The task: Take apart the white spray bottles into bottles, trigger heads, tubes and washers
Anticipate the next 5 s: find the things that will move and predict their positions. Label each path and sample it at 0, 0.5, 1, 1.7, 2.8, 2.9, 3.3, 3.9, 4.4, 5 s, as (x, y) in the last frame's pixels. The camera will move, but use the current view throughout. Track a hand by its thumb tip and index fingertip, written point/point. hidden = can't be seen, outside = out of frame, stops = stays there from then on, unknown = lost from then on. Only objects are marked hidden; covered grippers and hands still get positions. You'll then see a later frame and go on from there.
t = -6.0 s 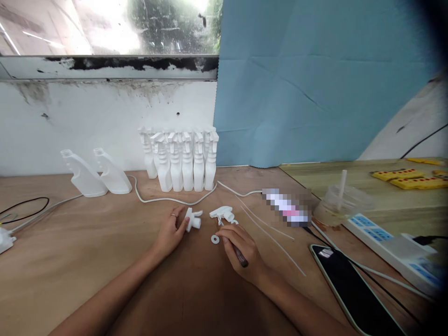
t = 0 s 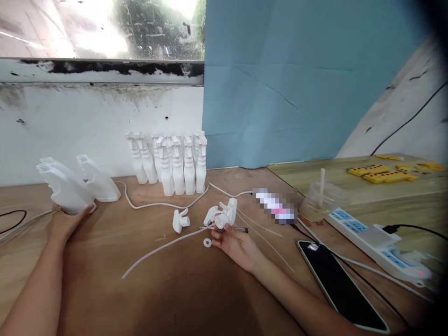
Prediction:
small screwdriver: (238, 229) (239, 230) (235, 229) (225, 240) (256, 218) (265, 223) (220, 257) (221, 262) (224, 261) (224, 263)
white trigger head: (226, 216) (226, 216) (224, 218) (198, 240) (181, 241) (182, 241) (182, 243) stops
thin plastic tube: (162, 247) (163, 250) (177, 287) (257, 300) (241, 215) (264, 245) stops
right hand: (226, 224)/(225, 227) (225, 226)/(223, 225) (224, 225)/(216, 222) (211, 240)/(210, 245) (245, 208)/(244, 192) (249, 208)/(240, 198) (207, 254)/(197, 245) (206, 252)/(193, 242) (209, 253)/(195, 247) (207, 257)/(194, 254)

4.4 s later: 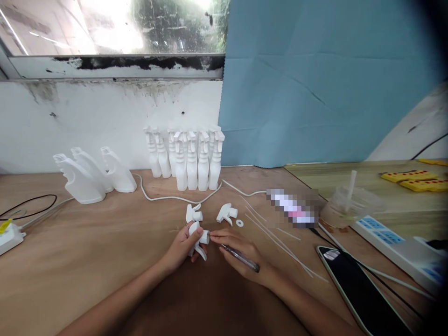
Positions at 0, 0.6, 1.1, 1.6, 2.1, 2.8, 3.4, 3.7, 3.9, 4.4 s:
small screwdriver: (240, 258) (240, 260) (244, 252) (239, 253) (238, 258) (243, 242) (248, 243) (243, 244) (245, 240) (253, 234)
white trigger head: (199, 237) (199, 238) (199, 243) (194, 244) (199, 240) (202, 251) (206, 249) (201, 240) (201, 235) (202, 236)
white washer: hidden hidden hidden (201, 243) (203, 237) (205, 247) (212, 258) (209, 245) (214, 238) hidden
left hand: (202, 228)/(200, 235) (204, 228)/(202, 235) (205, 232)/(200, 238) (200, 226)/(198, 238) (199, 224)/(204, 245) (205, 230)/(210, 259) (209, 238)/(205, 246) (205, 237)/(199, 240) (204, 239)/(199, 234) (209, 252)/(206, 226)
right hand: (224, 249)/(210, 241) (222, 252)/(209, 247) (221, 248)/(213, 254) (219, 253)/(210, 258) (218, 251)/(206, 248) (225, 243)/(217, 250) (225, 249)/(223, 260) (220, 241)/(216, 248) (224, 233)/(219, 239) (237, 220)/(230, 223)

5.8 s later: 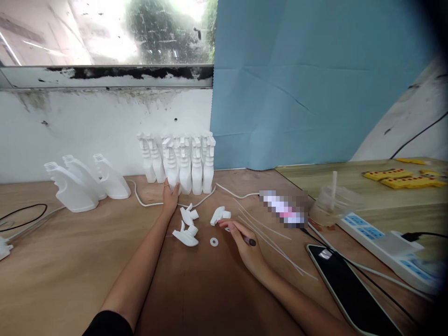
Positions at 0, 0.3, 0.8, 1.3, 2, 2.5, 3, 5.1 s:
small screwdriver: (244, 237) (254, 241) hidden hidden (267, 229) (261, 230) hidden hidden
white plastic bottle: (172, 175) (159, 177) (206, 221) (203, 218) (203, 254) (202, 255) (133, 240) (104, 189)
white trigger head: (169, 144) (147, 145) (266, 260) (259, 235) (264, 216) (254, 215) (278, 222) (255, 220)
thin plastic tube: hidden hidden hidden hidden hidden hidden (221, 206) (190, 264)
left hand: (178, 182)/(171, 175) (168, 187)/(158, 179) (186, 232)/(193, 218) (187, 232)/(191, 215) (192, 227)/(199, 234) (201, 289)/(208, 234) (104, 213)/(150, 215) (111, 202)/(89, 199)
right hand: (231, 223)/(221, 228) (241, 223)/(227, 220) (219, 243)/(228, 216) (236, 225)/(238, 218) (256, 218)/(241, 216) (245, 218)/(235, 217) (276, 223)/(259, 210) (245, 219)/(237, 218)

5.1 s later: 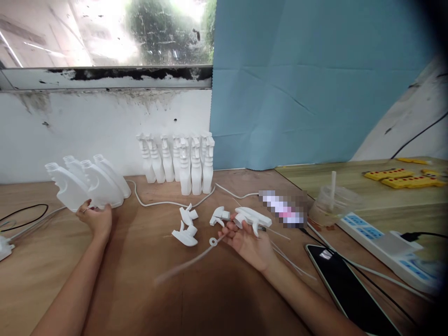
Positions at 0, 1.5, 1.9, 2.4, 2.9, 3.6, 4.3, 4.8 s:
small screwdriver: hidden (226, 256) (237, 244) (233, 248) (232, 238) (234, 238) (232, 247) (230, 260)
white trigger head: (252, 219) (202, 246) (190, 236) (189, 238) (189, 239) (194, 250) (189, 239) (190, 239)
thin plastic tube: (189, 263) (284, 268) stops
left hand: (111, 202)/(89, 199) (205, 258)/(201, 231) (195, 237)/(194, 230) (192, 235)/(193, 231) (196, 237)/(193, 234) (207, 258)/(198, 247) (196, 236)/(193, 235) (195, 235)/(193, 234)
right hand: (243, 219)/(235, 218) (211, 252)/(205, 236) (224, 239)/(211, 228) (218, 243)/(208, 238) (217, 237)/(210, 237) (219, 238)/(213, 247) (217, 245)/(209, 240) (212, 250)/(208, 249)

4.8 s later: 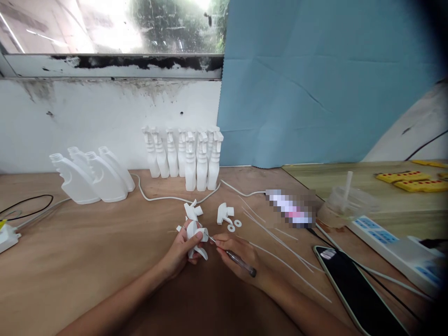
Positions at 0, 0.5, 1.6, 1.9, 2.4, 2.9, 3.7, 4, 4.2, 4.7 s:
small screwdriver: (237, 259) (241, 250) (234, 262) (231, 262) (239, 255) (250, 240) (250, 240) (254, 239) (255, 240) (273, 246)
white washer: hidden hidden (199, 237) (205, 230) hidden hidden (219, 235) (219, 235) (219, 235) hidden
white spray bottle with trigger: (190, 164) (190, 164) (190, 164) (190, 164) (190, 164) (190, 164) (190, 164) (191, 163) (180, 159) (220, 248)
left hand: (201, 232)/(198, 231) (204, 236)/(199, 232) (197, 223)/(199, 234) (198, 225)/(200, 230) (204, 234)/(202, 228) (192, 236)/(194, 223) (191, 190)/(185, 180) (193, 178)/(187, 170) (183, 177)/(175, 166) (203, 242)/(208, 233)
right hand: (219, 248)/(215, 247) (223, 239)/(223, 247) (215, 256)/(211, 250) (215, 251)/(211, 246) (221, 245)/(219, 243) (235, 225)/(235, 229) (238, 227)/(230, 222) (242, 225)/(232, 223) (244, 225)/(235, 225) (252, 236)/(238, 218)

